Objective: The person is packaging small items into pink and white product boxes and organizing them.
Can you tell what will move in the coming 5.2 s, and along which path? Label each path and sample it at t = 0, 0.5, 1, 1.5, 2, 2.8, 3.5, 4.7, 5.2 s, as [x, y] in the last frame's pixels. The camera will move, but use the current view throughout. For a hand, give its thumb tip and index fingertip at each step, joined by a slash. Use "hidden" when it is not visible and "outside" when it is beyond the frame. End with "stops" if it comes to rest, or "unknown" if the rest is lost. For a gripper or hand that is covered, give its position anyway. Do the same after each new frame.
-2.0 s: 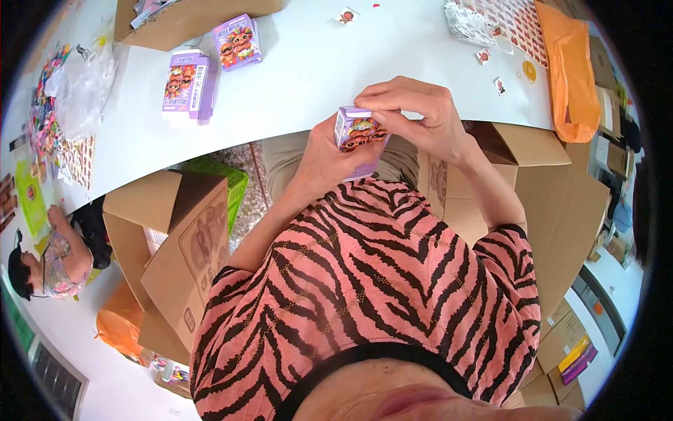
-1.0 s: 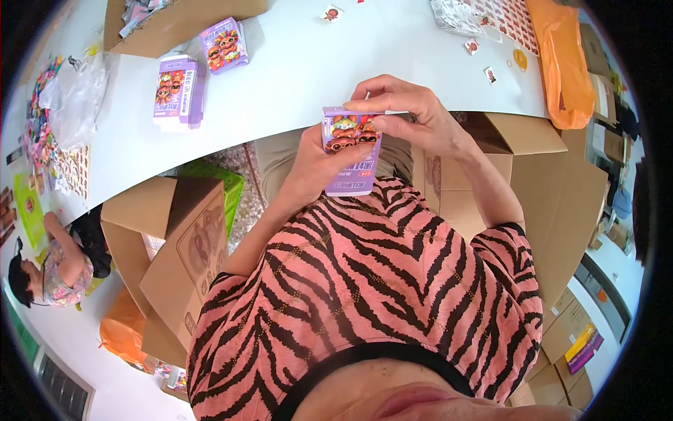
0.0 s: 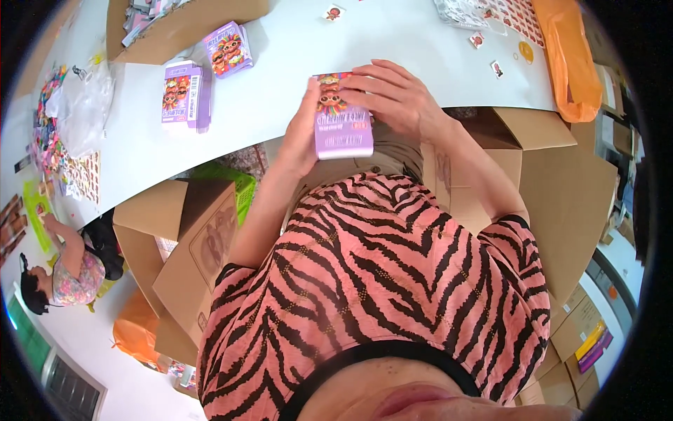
purple cartoon product box: [341, 114] [319, 63] [328, 50] [336, 43] [348, 41] [337, 46] [337, 49] [343, 45] [338, 44]
left hand: [310, 79]/[349, 89] [319, 78]/[308, 62] [320, 66]/[310, 54] [330, 62]/[316, 49] [338, 61]/[325, 45] [334, 63]/[323, 50] [330, 67]/[318, 54] [337, 67]/[324, 51] [332, 63]/[318, 50]
right hand: [371, 103]/[344, 95] [348, 68]/[342, 52] [349, 60]/[344, 45] outside outside outside outside unknown

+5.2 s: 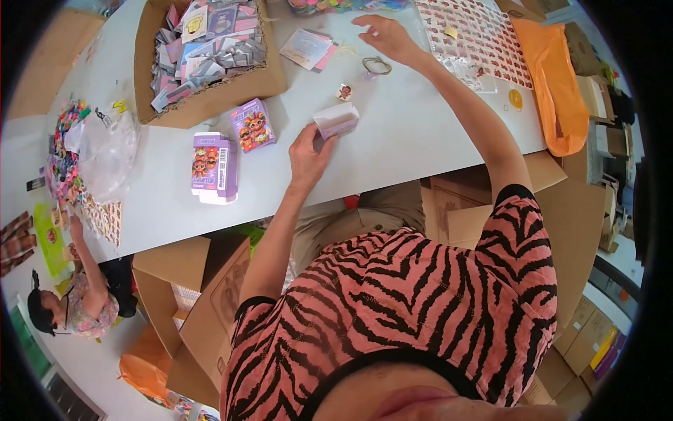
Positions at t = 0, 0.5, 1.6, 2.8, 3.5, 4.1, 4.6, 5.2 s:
purple cartoon product box: [336, 121] [343, 124] [336, 119] [333, 122] [337, 125] [340, 130] [344, 136] [339, 142]
pale blue card packet: [306, 47] [305, 50] [345, 96] [333, 122] hidden hidden hidden hidden
olive cord loop with charm: [375, 66] [375, 66] hidden [369, 70] [370, 55] outside hidden hidden
left hand: [333, 138]/[321, 127] [338, 141]/[327, 129] [330, 137]/[321, 125] [328, 138]/[317, 130] [332, 141]/[321, 129] [332, 143]/[323, 133] [339, 148]/[329, 139] [337, 152]/[326, 146]
right hand: [360, 37]/[356, 26] [322, 40]/[286, 34] [377, 87]/[365, 69] [371, 80]/[366, 62] [373, 55]/[373, 52] outside outside outside

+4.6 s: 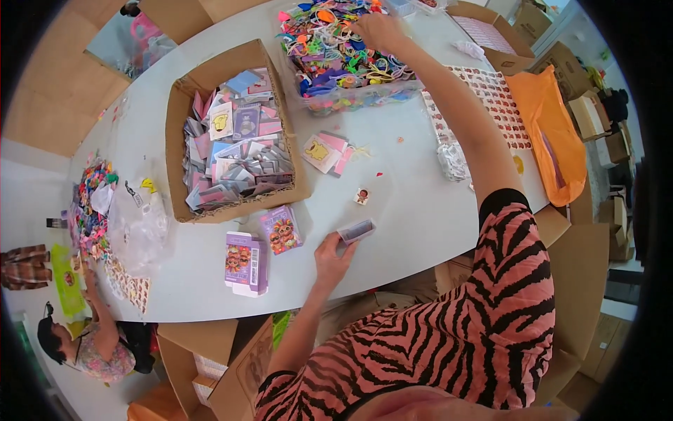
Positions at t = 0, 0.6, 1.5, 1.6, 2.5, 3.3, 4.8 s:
purple cartoon product box: [356, 232] [352, 237] [343, 217] [347, 223] [354, 241] [357, 243] [353, 249]
purple card with tan cord: hidden hidden [367, 177] [364, 202] [364, 228] [363, 250] hidden
left hand: [352, 242]/[344, 235] [352, 245]/[342, 241] [342, 232]/[331, 223] [344, 237]/[335, 226] [350, 258]/[341, 242] stops
right hand: [359, 28]/[367, 27] [366, 43]/[367, 34] [381, 168]/[379, 174] [376, 195]/[368, 196] [374, 226]/[367, 224] [376, 227]/[369, 227] [367, 264]/[355, 251]

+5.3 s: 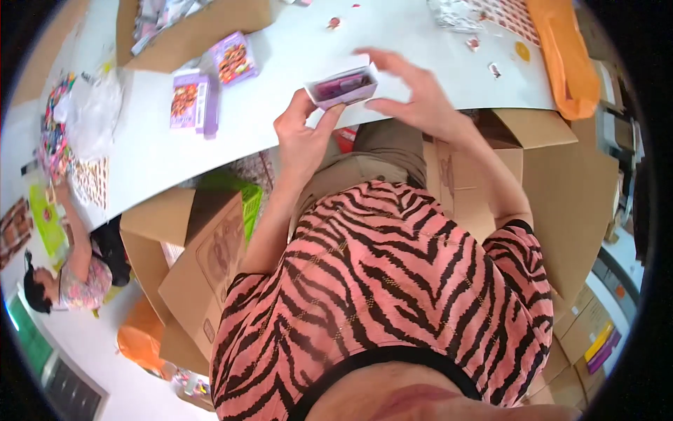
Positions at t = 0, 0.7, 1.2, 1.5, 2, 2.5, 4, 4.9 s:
purple cartoon product box: [343, 88] [335, 76] [335, 75] [336, 75] [332, 77] [331, 77] [334, 80] [340, 77]
purple card with tan cord: [343, 85] [335, 75] [336, 73] [337, 73] [333, 75] [331, 75] [335, 75] hidden
small wrapped trinket: hidden hidden hidden hidden hidden hidden [456, 3] [341, 63]
left hand: [339, 105]/[328, 87] [335, 89]/[327, 76] [334, 86]/[325, 76] [335, 87]/[326, 74] [333, 89]/[324, 73] [330, 90]/[321, 73] [333, 90]/[321, 79] [342, 90]/[331, 77]
right hand: [374, 95]/[367, 65] [349, 86]/[353, 69] [449, 22]/[444, 8] [469, 21]/[469, 13] [467, 19]/[468, 15] [467, 14]/[467, 12] [454, 3]/[456, 2] [355, 66]/[345, 56]

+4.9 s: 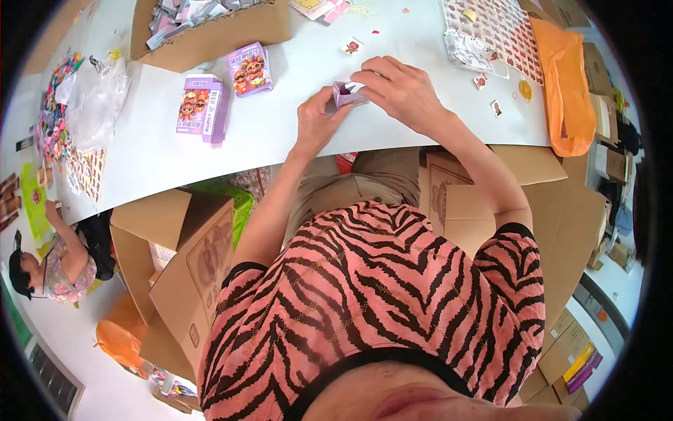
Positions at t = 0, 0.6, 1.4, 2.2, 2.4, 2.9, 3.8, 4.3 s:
purple cartoon product box: [348, 95] [345, 86] [360, 172] [363, 189] stops
left hand: [349, 107]/[340, 93] [346, 104]/[337, 92] [356, 180]/[333, 141] [351, 192]/[348, 178] [355, 189]/[350, 169] [350, 186]/[352, 173] [358, 171]/[355, 166] [352, 182]/[350, 169]
right hand: [367, 90]/[359, 81] [378, 89]/[373, 72] [377, 169]/[371, 147] [377, 190]/[371, 158] [378, 190]/[369, 154] [379, 186]/[370, 175] [381, 174]/[374, 172] [381, 183]/[370, 170]

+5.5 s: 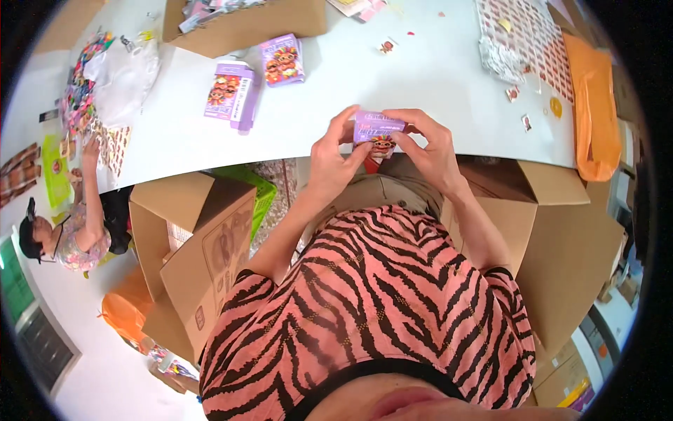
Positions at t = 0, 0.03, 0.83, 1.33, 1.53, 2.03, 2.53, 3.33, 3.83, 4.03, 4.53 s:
purple cartoon product box: [376, 133] [373, 130] [281, 51] [279, 52] [278, 51] [285, 53] [289, 45] [286, 45] stops
purple cartoon product box: [282, 60] [282, 60] hidden hidden hidden [291, 76] [297, 67] [299, 67] [289, 75] stops
left hand: [372, 148]/[354, 108] [370, 145]/[348, 103] [303, 63]/[257, 35] [292, 72]/[255, 35] [299, 70]/[255, 34] [270, 47]/[259, 49] [281, 48]/[274, 44] [279, 46]/[267, 39] [244, 72]/[208, 62] [254, 91]/[211, 75] [250, 91]/[206, 78]
right hand: [394, 136]/[388, 115] [392, 132]/[385, 110] [386, 114]/[380, 105] [386, 120]/[380, 111] [379, 117]/[373, 107] [307, 56]/[311, 46] [285, 51]/[291, 39] [293, 51]/[303, 44] [337, 62]/[333, 54] [356, 76]/[346, 68] [351, 85]/[344, 72]

